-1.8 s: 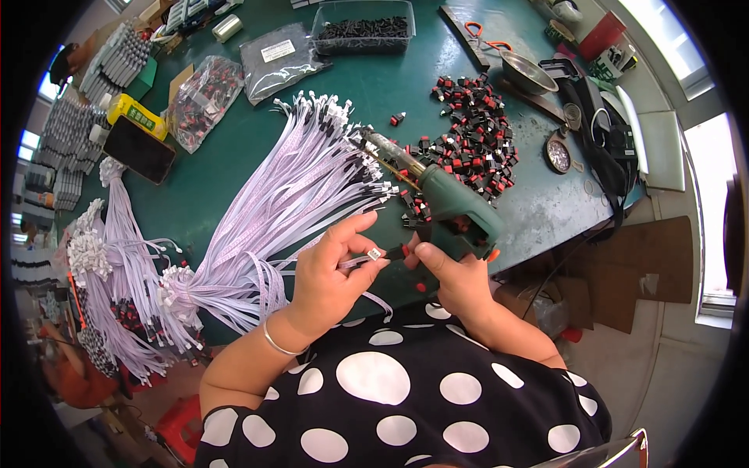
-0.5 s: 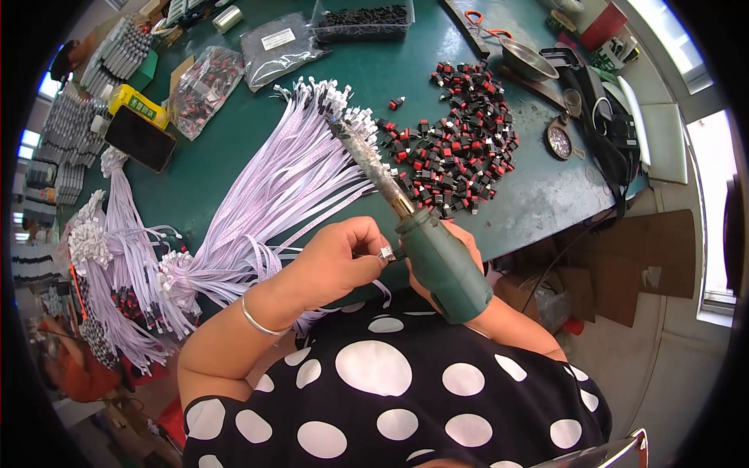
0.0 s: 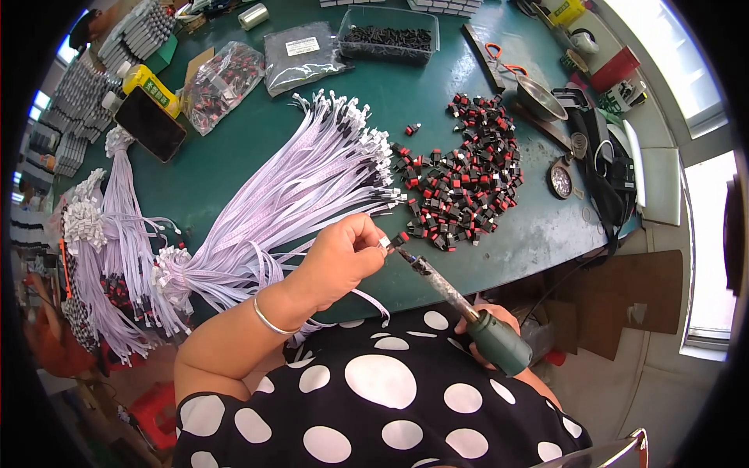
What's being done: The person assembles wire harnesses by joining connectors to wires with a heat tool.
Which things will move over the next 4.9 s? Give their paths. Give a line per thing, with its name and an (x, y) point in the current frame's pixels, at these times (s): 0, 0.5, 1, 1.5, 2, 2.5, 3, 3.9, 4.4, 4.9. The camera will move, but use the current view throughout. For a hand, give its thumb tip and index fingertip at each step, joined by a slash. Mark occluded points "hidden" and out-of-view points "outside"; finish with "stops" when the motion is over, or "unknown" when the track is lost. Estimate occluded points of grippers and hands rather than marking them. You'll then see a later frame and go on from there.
green soldering gun: (482, 325) (475, 321) (494, 237) (465, 215) (461, 228) (456, 239) (455, 236) (569, 213) (463, 229) (543, 194)
white ribbon cable with plug: (383, 243) (383, 242) (385, 261) (393, 263) (389, 266) (406, 272) (397, 275) (281, 378) hidden hidden
red and black switch: (400, 239) (401, 239) (405, 259) (422, 268) (424, 272) (424, 276) (425, 275) (286, 407) hidden hidden
left hand: (383, 256)/(377, 251) (381, 255)/(375, 250) (383, 271)/(379, 265) (382, 259)/(381, 252) (387, 277)/(388, 266) (403, 277)/(401, 273) (393, 281)/(391, 276) (300, 377)/(312, 354) (318, 354)/(329, 327) (364, 221)/(361, 208)
right hand: (467, 336)/(470, 312) (470, 331)/(463, 313) (466, 289)/(458, 258) (426, 269)/(433, 252) (423, 279)/(429, 262) (421, 284)/(425, 264) (420, 285)/(428, 263) (533, 248)/(544, 233) (499, 233)/(491, 218) (510, 240)/(522, 210)

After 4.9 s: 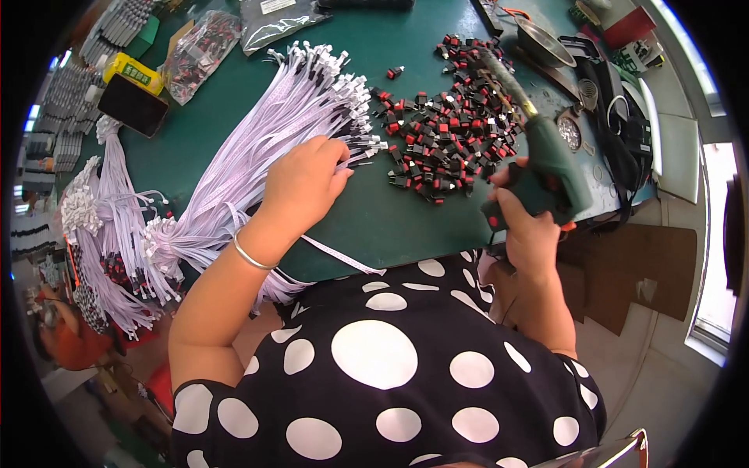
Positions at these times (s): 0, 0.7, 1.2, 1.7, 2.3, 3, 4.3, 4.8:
green soldering gun: (543, 143) (573, 192) (436, 224) (507, 177) (432, 147) (436, 192) (486, 242) (477, 276)
white ribbon cable with plug: hidden hidden hidden (348, 166) (350, 221) (342, 247) (338, 213) (342, 206)
red and black switch: hidden (438, 192) hidden hidden (393, 220) (378, 229) (366, 204) (369, 195)
left hand: (343, 173)/(339, 159) (438, 206)/(453, 188) (425, 217)/(419, 214) (348, 176)/(340, 165) (345, 233)/(361, 210) (348, 253)/(348, 238) (351, 215)/(348, 219) (354, 209)/(349, 212)
right hand: (506, 193)/(519, 161) (493, 224)/(534, 184) (427, 246)/(441, 210) (460, 225)/(466, 197) (400, 224)/(407, 182) (389, 237)/(384, 201) (453, 255)/(458, 220) (473, 292)/(453, 266)

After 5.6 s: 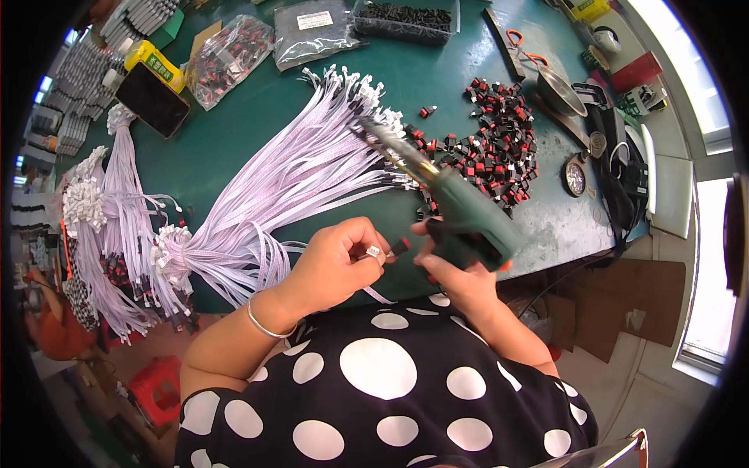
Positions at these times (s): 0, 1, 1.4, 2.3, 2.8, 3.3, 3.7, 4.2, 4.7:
green soldering gun: (454, 197) (458, 192) (448, 195) (442, 241) (435, 248) (495, 320) (489, 316) (486, 316) (440, 201)
white ribbon cable with plug: (370, 252) (368, 247) (378, 251) (386, 264) (388, 266) (387, 241) (388, 240) (390, 239) (387, 264)
red and black switch: (400, 247) (411, 251) (408, 255) (410, 265) (407, 266) (404, 235) (406, 235) (406, 235) (406, 260)
left hand: (380, 257)/(377, 255) (385, 260)/(377, 230) (384, 263)/(380, 251) (391, 269)/(390, 269) (393, 270)/(389, 268) (390, 251)/(382, 247) (391, 250)/(384, 245) (389, 249)/(383, 246) (387, 270)/(384, 266)
right hand: (428, 260)/(431, 224) (420, 255)/(426, 229) (416, 255)/(422, 232) (414, 275)/(410, 247) (417, 277)/(411, 253) (481, 336)/(499, 297) (476, 325)/(481, 302) (476, 328)/(484, 304) (416, 270)/(421, 227)

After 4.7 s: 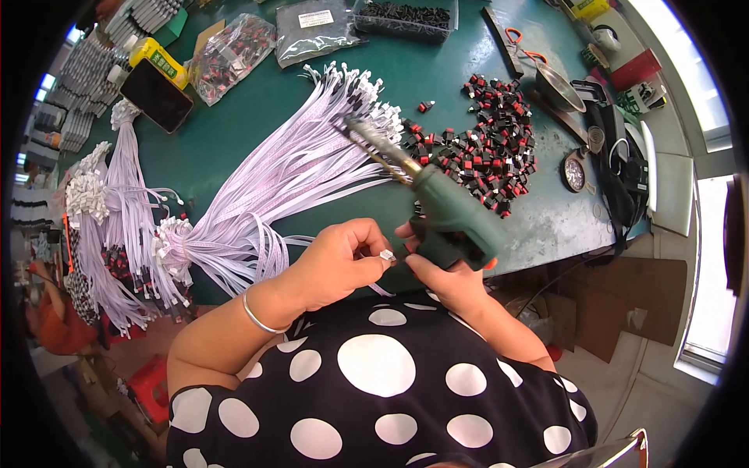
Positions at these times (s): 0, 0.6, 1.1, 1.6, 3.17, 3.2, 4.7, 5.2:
green soldering gun: (435, 193) (445, 203) (439, 210) (432, 208) (553, 200) (549, 200) (440, 174) (436, 172)
white ribbon cable with plug: hidden hidden hidden hidden (392, 201) (391, 207) (375, 233) (378, 239)
left hand: (384, 262)/(380, 257) (384, 252)/(383, 233) (389, 254)/(385, 234) (390, 252)/(384, 240) (367, 211)/(369, 202) (365, 215)/(368, 206) (383, 249)/(382, 244) (385, 247)/(383, 244)
right hand: (413, 261)/(417, 219) (413, 258)/(418, 242) (406, 262)/(413, 242) (406, 263)/(411, 239) (500, 255)/(523, 211) (495, 255)/(517, 209) (413, 240)/(417, 224) (413, 240)/(418, 224)

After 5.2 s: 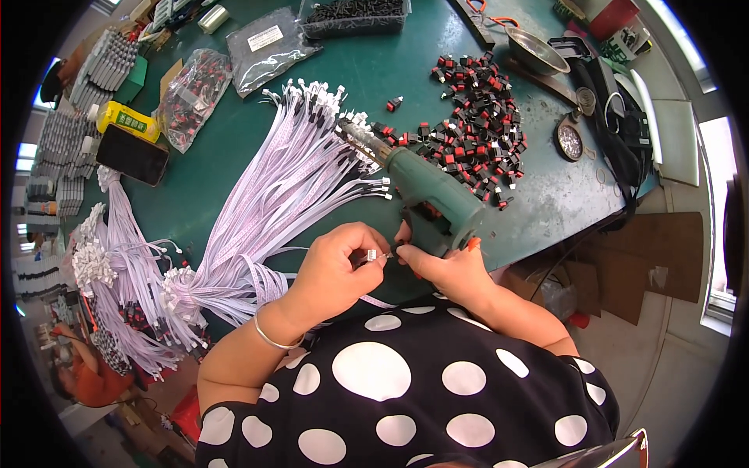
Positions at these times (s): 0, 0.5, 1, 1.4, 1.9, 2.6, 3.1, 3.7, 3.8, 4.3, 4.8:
green soldering gun: (414, 175) (499, 287) (490, 295) (486, 292) (415, 181) (505, 275) (491, 295) (448, 180) (416, 178) (434, 170) (430, 173)
white ribbon cable with plug: (367, 256) (357, 236) (360, 232) (359, 230) (360, 255) (351, 236) (352, 233) (362, 252) (363, 254) (359, 245) (361, 245)
red and black switch: (399, 252) (388, 229) (391, 224) (389, 223) (391, 245) (385, 230) (385, 224) (394, 243) stops
left hand: (376, 262)/(374, 260) (374, 244)/(367, 245) (375, 240)/(370, 242) (374, 238)/(368, 240) (377, 260)/(368, 261) (370, 243)/(361, 245) (370, 240)/(363, 239) (376, 256)/(368, 258) (376, 260)/(369, 260) (374, 262)/(366, 248) (378, 257)/(366, 231)
right hand: (403, 252)/(405, 234) (488, 297)/(502, 262) (480, 301)/(457, 282) (491, 301)/(473, 279) (403, 249)/(406, 218) (477, 297)/(477, 263) (480, 317)/(477, 299) (432, 246)/(426, 220) (408, 248)/(406, 220) (408, 240)/(410, 225) (405, 243)/(406, 225)

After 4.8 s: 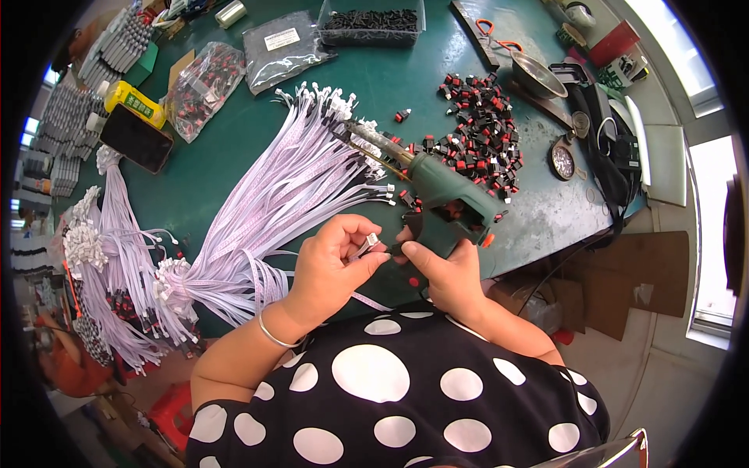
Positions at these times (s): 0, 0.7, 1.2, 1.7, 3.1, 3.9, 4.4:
green soldering gun: (435, 181) (435, 195) (420, 217) (485, 257) (493, 219) (484, 295) (477, 294)
white ribbon cable with plug: (365, 246) (378, 249) (381, 256) (377, 243) (377, 241) (368, 226) (370, 227)
red and black switch: (399, 250) (403, 246) (400, 255) (393, 241) (393, 236) (382, 218) (385, 220)
left hand: (380, 259)/(371, 232) (379, 259)/(378, 255) (382, 265)/(378, 262) (380, 254)/(373, 251) (381, 249)/(372, 249) (373, 235)/(362, 235) (373, 236)/(363, 238)
right hand: (408, 246)/(409, 230) (409, 253)/(411, 229) (401, 265)/(400, 238) (448, 273)/(449, 243) (458, 272)/(456, 240) (464, 315)/(462, 298) (462, 318)/(464, 284)

